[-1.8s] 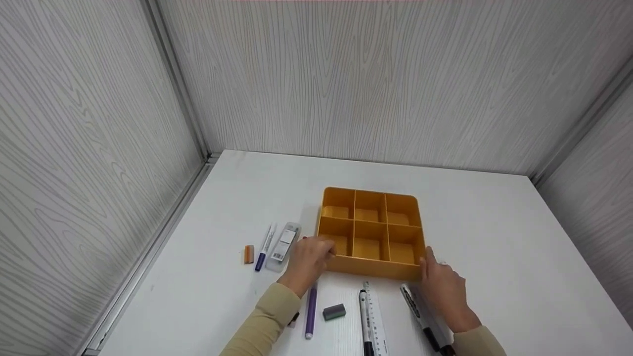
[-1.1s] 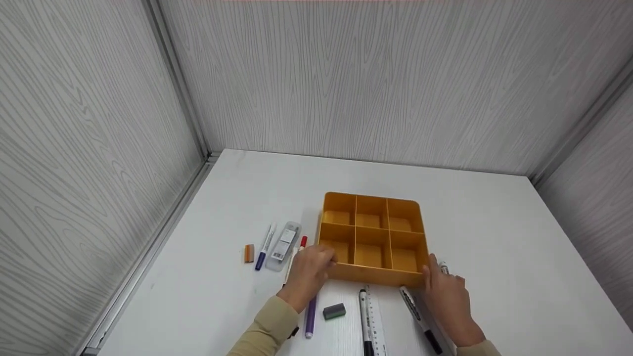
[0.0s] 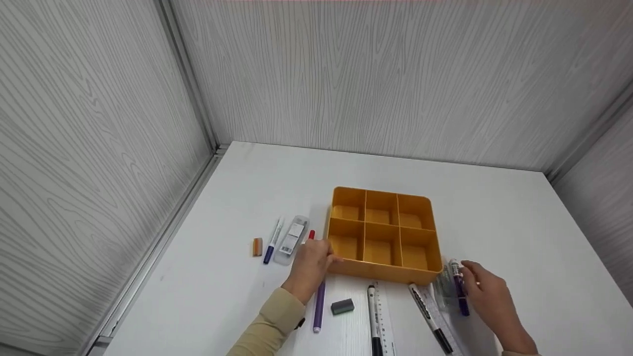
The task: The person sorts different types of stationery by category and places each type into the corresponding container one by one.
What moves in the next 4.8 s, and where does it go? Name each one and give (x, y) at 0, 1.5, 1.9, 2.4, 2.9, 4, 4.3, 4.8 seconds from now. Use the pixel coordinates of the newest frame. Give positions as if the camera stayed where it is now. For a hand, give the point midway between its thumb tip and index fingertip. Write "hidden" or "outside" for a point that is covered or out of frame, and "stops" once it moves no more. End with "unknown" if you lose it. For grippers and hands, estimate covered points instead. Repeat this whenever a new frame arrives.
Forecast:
brown eraser: hidden (447, 250) (419, 242) hidden hidden hidden hidden hidden
right hand: (455, 260) (438, 250) (412, 246) (402, 251) (398, 256) (446, 245) (456, 263) (460, 278)

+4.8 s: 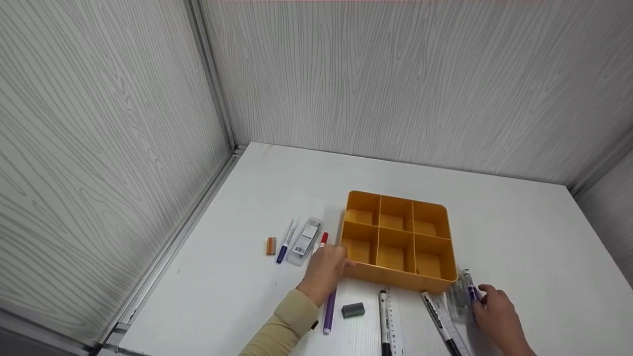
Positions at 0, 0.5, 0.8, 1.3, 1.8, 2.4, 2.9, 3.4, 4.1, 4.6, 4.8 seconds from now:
thick purple and white marker: (473, 293) (473, 293) (477, 285) (456, 257) (409, 255) (392, 258) (385, 260) (383, 259) stops
right hand: (474, 289) (473, 291) (477, 283) (454, 255) (408, 253) (385, 255) (373, 257) (371, 257) (374, 256) (412, 248) (439, 247)

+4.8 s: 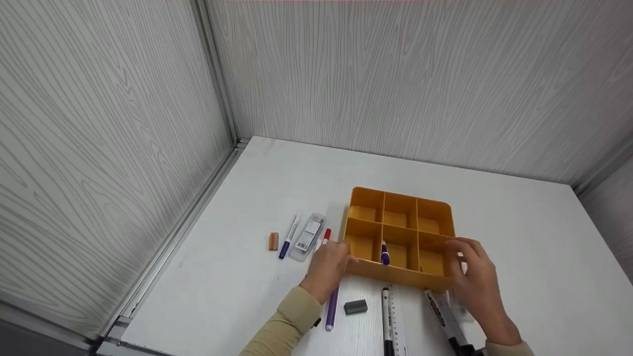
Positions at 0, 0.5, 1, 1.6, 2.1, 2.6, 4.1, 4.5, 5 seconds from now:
clear case with dark compass: (463, 293) (463, 293) (463, 291) (464, 291) (473, 280) (484, 265) (369, 250) (365, 252) (362, 254)
right hand: (443, 245) (466, 271) (452, 288) (456, 288) (468, 281) (479, 268) (368, 253) (362, 255) (353, 251)

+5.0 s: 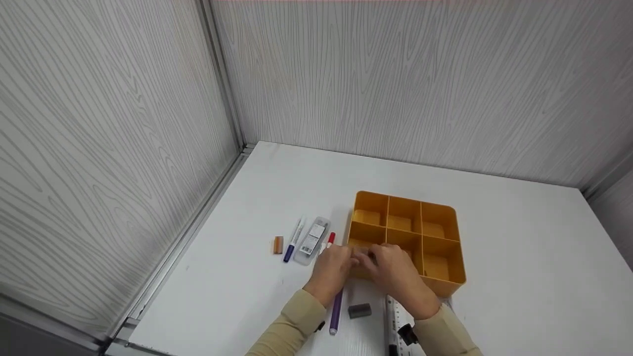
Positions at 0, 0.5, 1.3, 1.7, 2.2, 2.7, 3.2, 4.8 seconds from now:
small transparent ruler: (457, 328) (457, 328) (457, 328) (457, 328) (457, 328) (457, 328) (457, 328) (476, 327)
right hand: (357, 255) (359, 257) (365, 253) (366, 253) (378, 253) (428, 252) (461, 275) (481, 345)

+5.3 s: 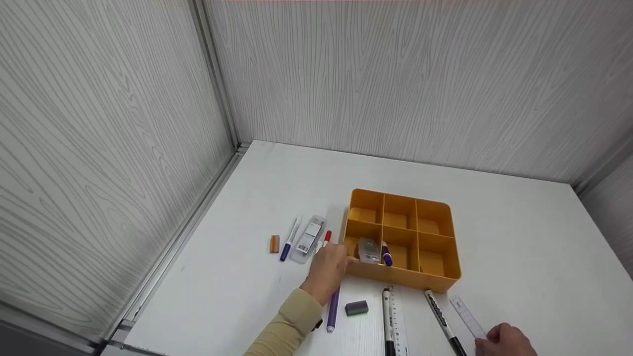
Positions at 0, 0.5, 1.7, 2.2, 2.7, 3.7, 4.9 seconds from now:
small transparent ruler: (470, 320) (481, 314) (462, 242) (445, 231) (438, 232) (437, 231) (443, 232)
right hand: (478, 338) (487, 326) (467, 247) (447, 232) (436, 232) (437, 232) (467, 247)

